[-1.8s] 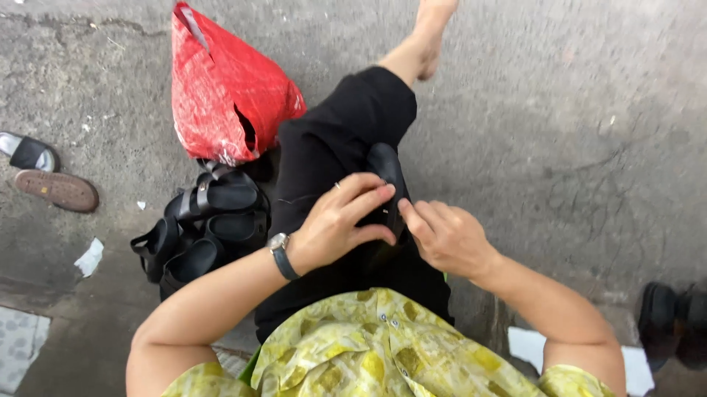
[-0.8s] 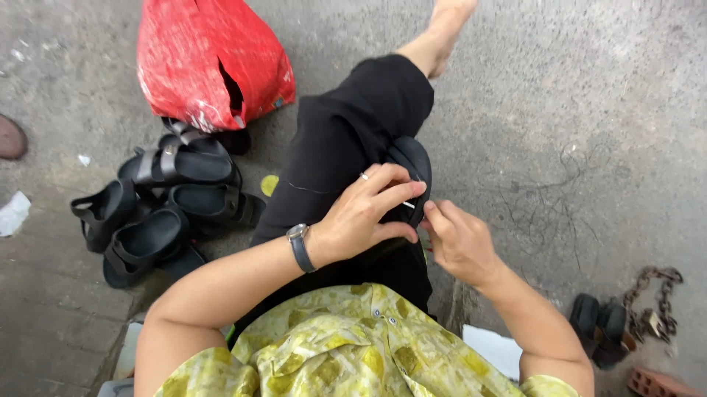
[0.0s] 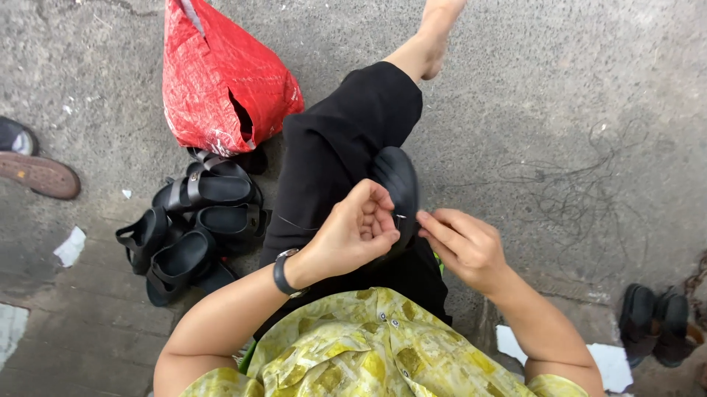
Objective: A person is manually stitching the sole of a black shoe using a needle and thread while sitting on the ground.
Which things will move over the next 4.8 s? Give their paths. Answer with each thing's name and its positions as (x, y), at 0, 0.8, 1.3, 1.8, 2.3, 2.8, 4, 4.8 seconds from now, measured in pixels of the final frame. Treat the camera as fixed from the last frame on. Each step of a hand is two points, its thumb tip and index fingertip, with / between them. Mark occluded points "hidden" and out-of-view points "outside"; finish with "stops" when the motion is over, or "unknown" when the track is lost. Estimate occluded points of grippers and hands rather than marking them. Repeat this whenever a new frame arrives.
wooden-handled stitching awl: (431, 225) (448, 221) (484, 233) (460, 240) (439, 215) (453, 207) (430, 213) (435, 226)
thin dark thread: (304, 226) (334, 218) (320, 220) (422, 233) (364, 198) (317, 189) (297, 228) (328, 221)
left hand: (395, 235)/(391, 207) (433, 226)/(427, 236) (408, 233)/(393, 247) (385, 198)/(413, 219) (357, 168)/(348, 185) (403, 233)/(399, 192) (389, 220)/(382, 207) (419, 234)/(411, 245)
right hand: (424, 229)/(421, 215) (444, 232)/(439, 218) (473, 240)/(469, 213) (435, 238)/(431, 237) (438, 222)/(422, 199) (450, 211)/(417, 198) (424, 220)/(415, 207) (443, 234)/(426, 221)

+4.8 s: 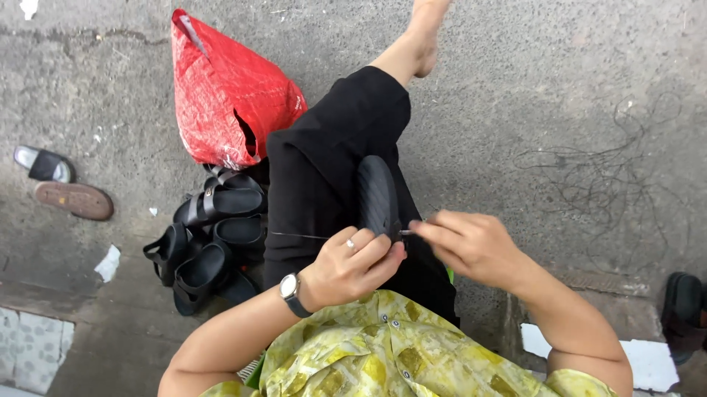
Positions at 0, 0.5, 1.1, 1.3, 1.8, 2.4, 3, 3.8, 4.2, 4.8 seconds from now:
black sandal: (379, 204) (383, 204) (382, 210) (385, 213) (384, 209) (386, 218) (386, 209) stops
wooden-handled stitching awl: (424, 232) (436, 245) (425, 231) (428, 213) (431, 228) (439, 229) (434, 233) (418, 233) (424, 230) (432, 265)
thin dark thread: (307, 236) (306, 235) (406, 235) (404, 221) (367, 217) (362, 212) (308, 203) (285, 234) (295, 229) (308, 231)
left hand: (401, 243)/(394, 254) (398, 242)/(385, 260) (394, 248)/(361, 241) (372, 229)/(375, 253) (382, 232)/(357, 214) (354, 216)/(351, 186) (395, 245)/(387, 203) (369, 254)/(379, 253) (379, 249)/(377, 230) (393, 249)/(393, 221)
right hand: (432, 240)/(414, 228) (418, 243)/(409, 235) (419, 205)/(406, 200) (412, 196)/(396, 194) (415, 210)/(403, 208) (434, 233)/(410, 219) (434, 238)/(404, 218) (408, 239)/(407, 220) (422, 241)/(409, 223) (412, 268)/(399, 269)

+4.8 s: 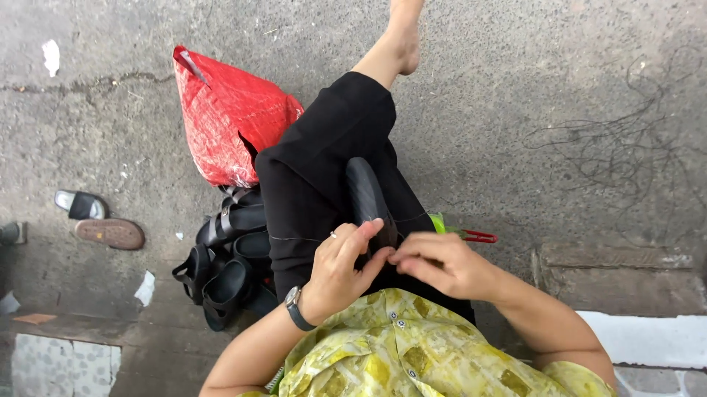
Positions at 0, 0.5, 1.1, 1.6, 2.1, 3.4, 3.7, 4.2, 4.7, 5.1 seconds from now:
black sandal: (371, 205) (369, 207) (354, 216) (367, 221) stops
wooden-handled stitching awl: (422, 258) (413, 222) (386, 272) (429, 251) (424, 261) (419, 212) (407, 224) (415, 211) (421, 208) (422, 202)
thin dark thread: (300, 239) (299, 241) (339, 243) (381, 238) (380, 230) (387, 227) (387, 229) (379, 222) (383, 231) (347, 247)
left hand: (386, 246)/(380, 220) (388, 247)/(367, 219) (350, 260)/(334, 264) (339, 245)/(355, 265) (349, 248)/(363, 267) (347, 248)/(361, 266) (352, 248)/(365, 263) (353, 256)/(361, 265) (344, 260)/(360, 269) (297, 274)/(327, 284)
right hand: (402, 263)/(390, 266) (397, 221)/(397, 220) (368, 283)/(360, 287) (414, 258)/(409, 250) (401, 269)/(395, 244) (389, 217)/(382, 212) (385, 219)/(374, 223) (390, 216)/(383, 201) (391, 202)/(390, 207) (408, 195)/(394, 196)

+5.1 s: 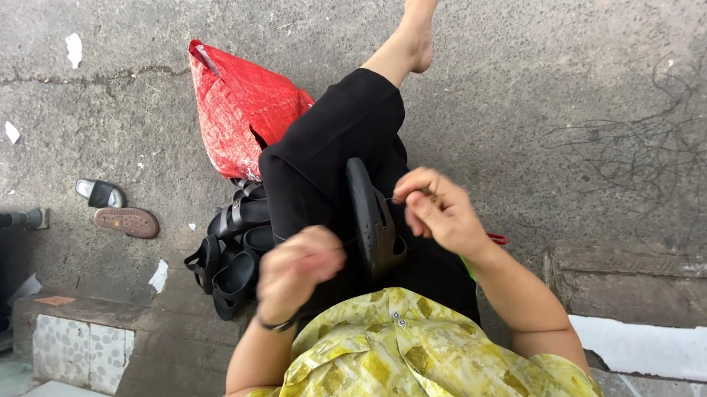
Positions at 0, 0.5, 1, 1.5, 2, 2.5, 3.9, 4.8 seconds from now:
black sandal: (372, 217) (372, 217) (378, 211) (367, 207) (373, 207) (374, 205) (364, 198) (366, 210)
wooden-handled stitching awl: (429, 198) (422, 216) (443, 243) (414, 209) (413, 228) (430, 225) (403, 213) (414, 219)
thin dark thread: (351, 240) (343, 232) (400, 244) (294, 211) (389, 222) (417, 252) (274, 214) (282, 240)
left hand: (298, 265)/(329, 276) (250, 256)/(263, 287) (408, 251)/(359, 184) (398, 242)/(345, 180) (403, 246)/(362, 185) (396, 247)/(371, 232) (384, 246)/(354, 194) (354, 238)/(344, 236)
right hand: (414, 191)/(400, 192) (392, 214)/(386, 216) (406, 237)/(403, 241) (382, 207)/(385, 178) (411, 228)/(404, 224) (433, 224)/(416, 219) (402, 221)/(380, 214) (414, 224)/(395, 210)

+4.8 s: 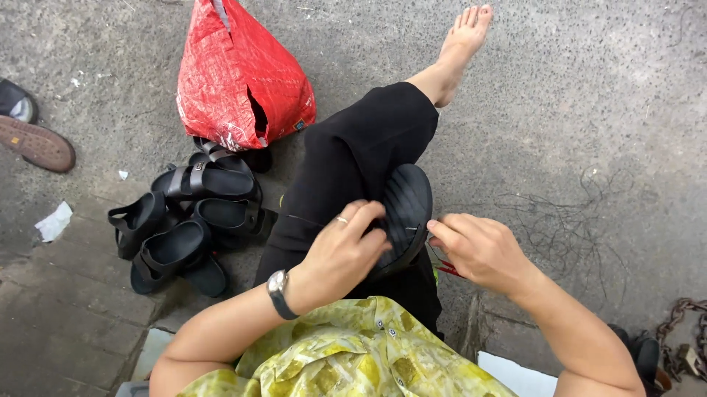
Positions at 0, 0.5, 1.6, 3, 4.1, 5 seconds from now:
black sandal: (404, 216) (410, 212) (414, 205) (407, 214) (421, 210) (408, 205)
wooden-handled stitching awl: (440, 236) (438, 234) (501, 261) (443, 238) (451, 244) (447, 238)
thin dark thread: (304, 221) (307, 237) (325, 232) (366, 222) (313, 212) (313, 212)
left hand: (391, 240)/(378, 234) (408, 241)/(399, 219) (427, 248)/(418, 259) (399, 233)/(370, 216) (423, 252)/(429, 207) (417, 250)/(418, 206)
right hand: (435, 241)/(427, 223) (434, 240)/(430, 226) (489, 266)/(487, 249) (432, 222)/(429, 227) (442, 252)/(427, 226) (451, 246)/(428, 228)

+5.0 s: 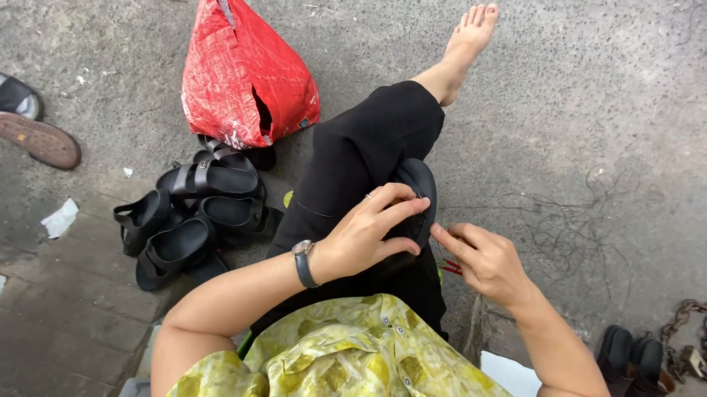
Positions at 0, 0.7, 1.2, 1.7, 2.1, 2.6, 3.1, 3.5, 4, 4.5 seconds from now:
black sandal: (414, 204) (409, 225) (420, 217) (420, 208) (428, 207) (426, 207) (429, 210) (435, 214) (435, 215) (432, 227)
wooden-handled stitching awl: (453, 237) (453, 223) (449, 238) (445, 256) (440, 275) (446, 246) (460, 247) (460, 230) (448, 233) (416, 279)
thin dark thread: (315, 211) (315, 211) (328, 224) (337, 227) (322, 222) (322, 222) (328, 224) (401, 212) (436, 229) (432, 237)
left hand: (423, 249)/(425, 204) (404, 277)/(421, 264) (414, 254)/(423, 235) (429, 249)/(437, 227) (419, 247)/(418, 218) (416, 252)/(410, 223) (418, 249)/(417, 226) (414, 244)/(411, 218) (419, 245)/(412, 214) (355, 206)/(384, 232)
right hand: (457, 245)/(434, 227) (445, 225)/(445, 209) (443, 237)/(439, 213) unknown

